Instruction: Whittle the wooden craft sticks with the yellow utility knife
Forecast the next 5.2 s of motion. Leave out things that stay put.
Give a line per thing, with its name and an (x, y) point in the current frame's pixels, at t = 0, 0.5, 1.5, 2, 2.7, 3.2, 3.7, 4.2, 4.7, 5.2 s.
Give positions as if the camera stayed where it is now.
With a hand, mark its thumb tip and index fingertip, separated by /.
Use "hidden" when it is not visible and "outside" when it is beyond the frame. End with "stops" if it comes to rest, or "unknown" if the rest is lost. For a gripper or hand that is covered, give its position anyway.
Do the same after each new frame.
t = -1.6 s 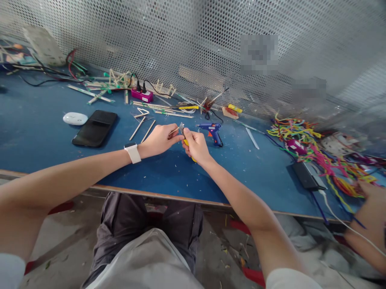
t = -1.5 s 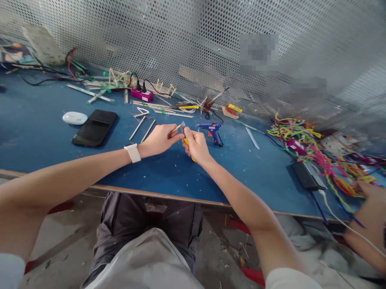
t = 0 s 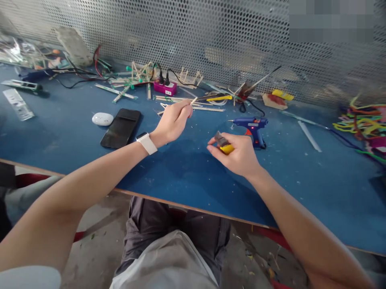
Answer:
yellow utility knife: (227, 148) (214, 152) (209, 149) (207, 149) (208, 141) (233, 131) (231, 131) (230, 131) (224, 130) (225, 139)
short wooden craft stick: (192, 103) (189, 100) (123, 166) (126, 170) (110, 161) (207, 123) (207, 115) (207, 121) (209, 123) (211, 125)
left hand: (191, 101)/(187, 117) (189, 103)/(184, 114) (109, 163)/(128, 162) (114, 172)/(134, 163) (123, 171)/(117, 172) (208, 125)/(204, 134) (207, 119)/(204, 129) (205, 125)/(205, 134) (210, 126)/(205, 134) (216, 127)/(204, 136)
right hand: (207, 146)/(210, 147) (199, 151)/(200, 151) (198, 148)/(198, 150) (197, 148)/(196, 150) (198, 139)/(199, 142) (226, 123)/(219, 121) (220, 123)/(218, 125) (218, 124)/(216, 126) (219, 128)/(209, 124) (214, 134)/(207, 127)

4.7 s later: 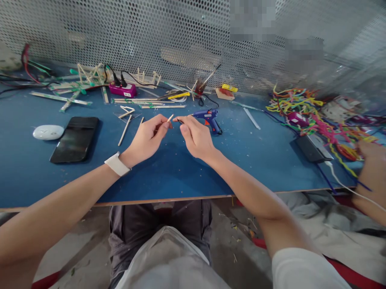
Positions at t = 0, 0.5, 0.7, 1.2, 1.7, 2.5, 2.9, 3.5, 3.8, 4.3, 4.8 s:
yellow utility knife: (184, 124) (186, 132) (184, 132) (185, 141) (185, 140) (184, 139) (183, 139) (182, 138) (181, 137) (185, 139) (186, 139)
left hand: (170, 123)/(168, 131) (174, 123)/(167, 132) (172, 123)/(165, 134) (176, 128)/(164, 135) (166, 127)/(166, 131) (178, 126)/(165, 134) (176, 125)/(166, 134) (176, 123)/(168, 135) (177, 125)/(165, 136) (179, 127)/(163, 138) (180, 129)/(161, 138)
right hand: (178, 123)/(171, 121) (174, 129)/(170, 124) (175, 127)/(170, 129) (172, 126)/(174, 139) (172, 125)/(174, 138) (172, 123)/(176, 138) (171, 121)/(177, 137) (172, 120)/(177, 136) (170, 124)/(180, 137) (171, 125)/(180, 139) (171, 127)/(181, 140)

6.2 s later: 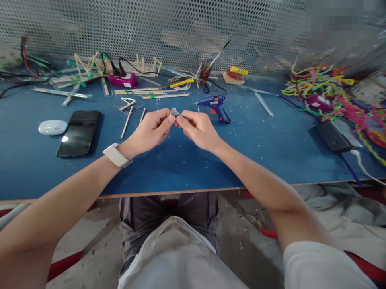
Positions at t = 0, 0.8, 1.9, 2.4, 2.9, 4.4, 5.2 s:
left hand: (180, 116)/(172, 128) (183, 121)/(172, 132) (182, 117)/(171, 130) (184, 124)/(172, 134) (180, 117)/(172, 130) (182, 122)/(171, 130) (182, 122)/(171, 132)
right hand: (173, 114)/(180, 129) (174, 118)/(184, 133) (174, 116)/(183, 130) (176, 123)/(185, 135) (174, 115)/(182, 130) stops

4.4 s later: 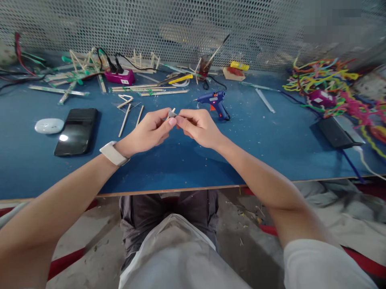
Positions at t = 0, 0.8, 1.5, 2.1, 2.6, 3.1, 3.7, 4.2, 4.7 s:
left hand: (180, 119)/(169, 128) (180, 119)/(169, 129) (179, 110)/(171, 126) (180, 110)/(168, 127) (175, 110)/(167, 120) (173, 116)/(171, 121) (177, 118)/(164, 125) (177, 111)/(167, 126) (178, 109)/(172, 123)
right hand: (171, 117)/(182, 130) (171, 114)/(180, 130) (172, 108)/(178, 126) (175, 108)/(180, 128) (178, 111)/(181, 127) (177, 114)/(182, 128) (176, 112)/(182, 128) (177, 107)/(182, 127) (178, 106)/(182, 126)

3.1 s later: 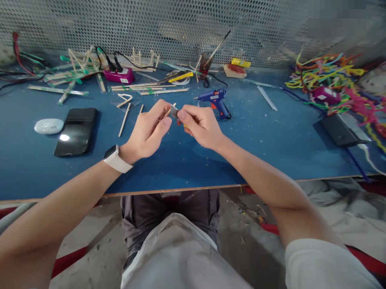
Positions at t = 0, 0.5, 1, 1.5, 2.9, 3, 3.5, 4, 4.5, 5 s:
left hand: (173, 115)/(171, 120) (177, 117)/(165, 125) (178, 109)/(167, 125) (178, 108)/(172, 122) unknown
right hand: (178, 112)/(182, 127) (176, 111)/(183, 127) (177, 106)/(182, 126) (178, 105)/(183, 125) (174, 111)/(181, 128) (174, 110)/(181, 128) (175, 108)/(181, 128) (174, 103)/(180, 126) (175, 99)/(180, 124) (172, 111)/(183, 129)

